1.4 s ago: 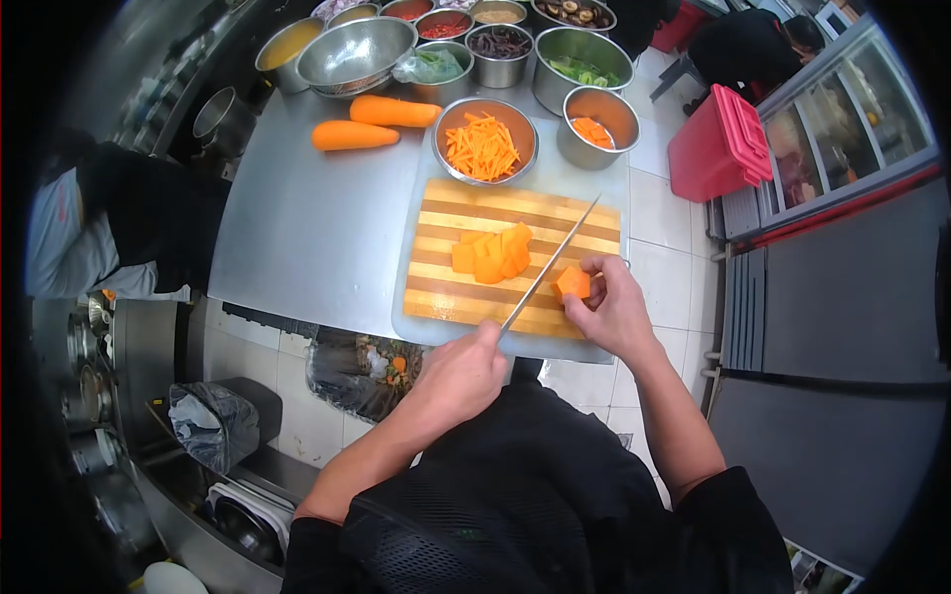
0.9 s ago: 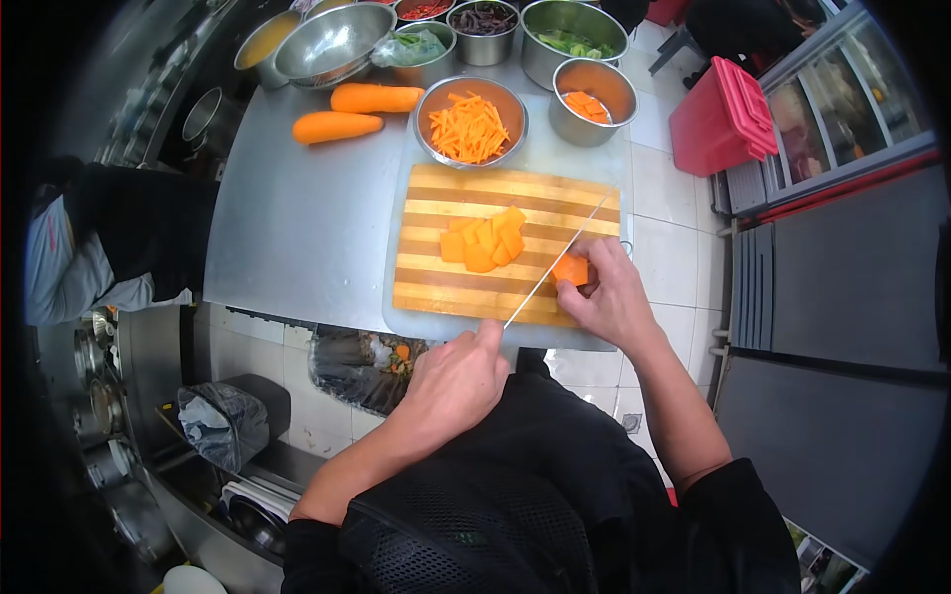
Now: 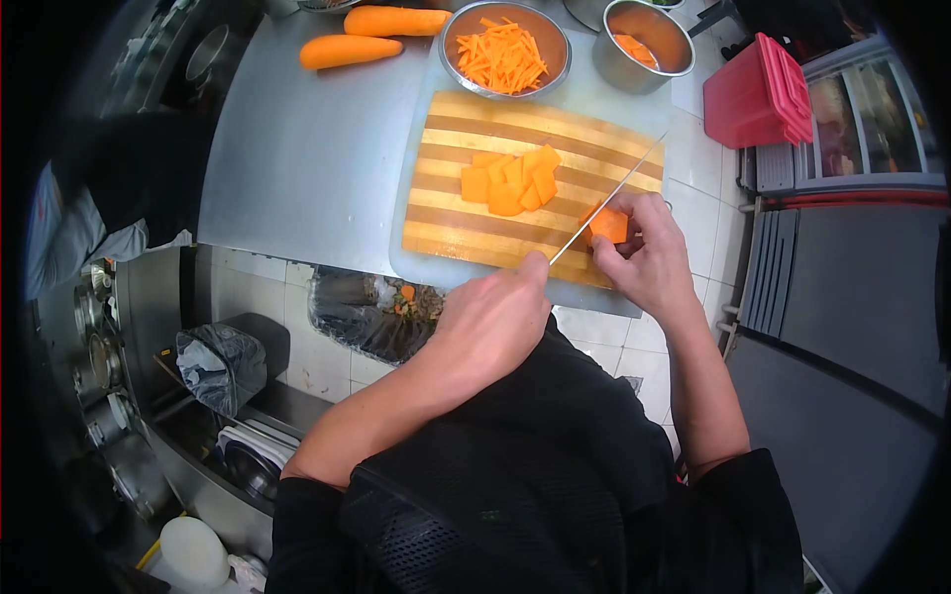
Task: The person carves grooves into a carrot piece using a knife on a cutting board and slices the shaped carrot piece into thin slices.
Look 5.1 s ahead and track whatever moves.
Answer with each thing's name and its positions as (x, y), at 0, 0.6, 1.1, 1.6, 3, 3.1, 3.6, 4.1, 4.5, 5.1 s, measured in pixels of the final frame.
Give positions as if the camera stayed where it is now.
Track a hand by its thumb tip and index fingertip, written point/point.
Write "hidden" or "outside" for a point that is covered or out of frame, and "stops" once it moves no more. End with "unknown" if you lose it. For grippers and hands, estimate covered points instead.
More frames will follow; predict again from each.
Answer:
large kitchen knife: (591, 217) (604, 200) (561, 193) (556, 204) (547, 206) (548, 207) (547, 208) (549, 209) (547, 216) (541, 219)
pentagon-shaped carrot chunk: (609, 226) (607, 224) (607, 236) (624, 217) (645, 206) (642, 203) (633, 196) (611, 210) (612, 212) (605, 234)
left hand: (530, 296)/(518, 289) (549, 270)/(539, 262) (511, 269)/(501, 257) (501, 283)/(491, 272) (501, 278)/(484, 262) (501, 279)/(484, 262) (501, 279)/(485, 259) (500, 278)/(487, 260) (500, 296)/(484, 275) (500, 309)/(485, 290)
right hand: (600, 240)/(613, 209) (602, 241)/(613, 206) (602, 252)/(618, 204) (619, 247)/(642, 182) (675, 213)/(646, 163) (672, 210)/(641, 161) (667, 198)/(635, 163) (590, 237)/(628, 183) (607, 235)/(641, 192) (590, 260)/(627, 221)

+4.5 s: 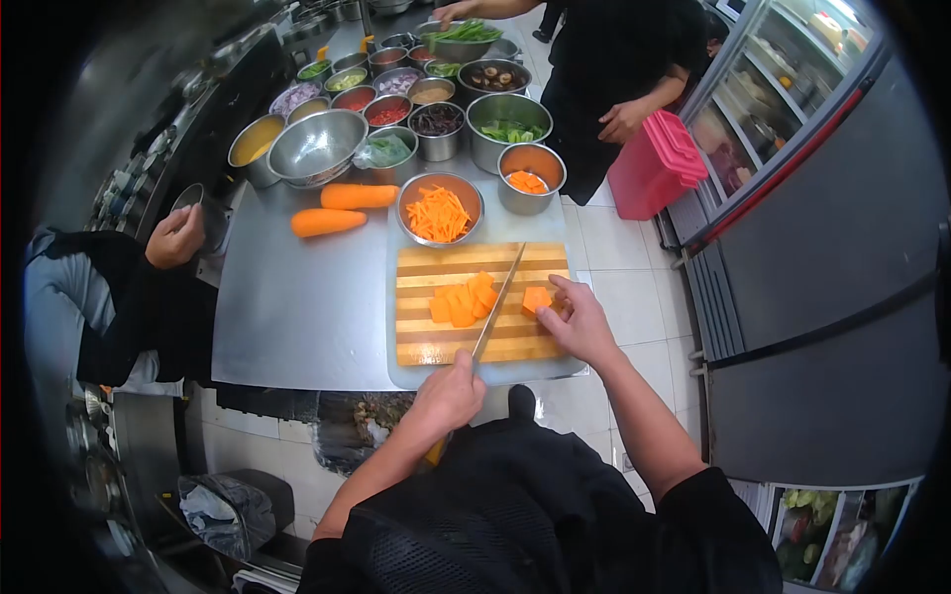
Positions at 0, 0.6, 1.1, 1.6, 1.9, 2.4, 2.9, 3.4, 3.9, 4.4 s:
large kitchen knife: (492, 316) (489, 320) (493, 351) stops
left hand: (475, 378)/(460, 369) (477, 388)/(464, 380) (483, 402)/(471, 396) (470, 404)/(460, 398) stops
right hand: (537, 317)/(553, 281) (533, 340)/(549, 303) (542, 320)/(540, 295) (539, 318)/(537, 292) (536, 327)/(537, 297) (540, 309)/(542, 293) (544, 306)/(539, 286) (542, 311)/(540, 291) (542, 315)/(541, 289) (539, 322)/(540, 287)

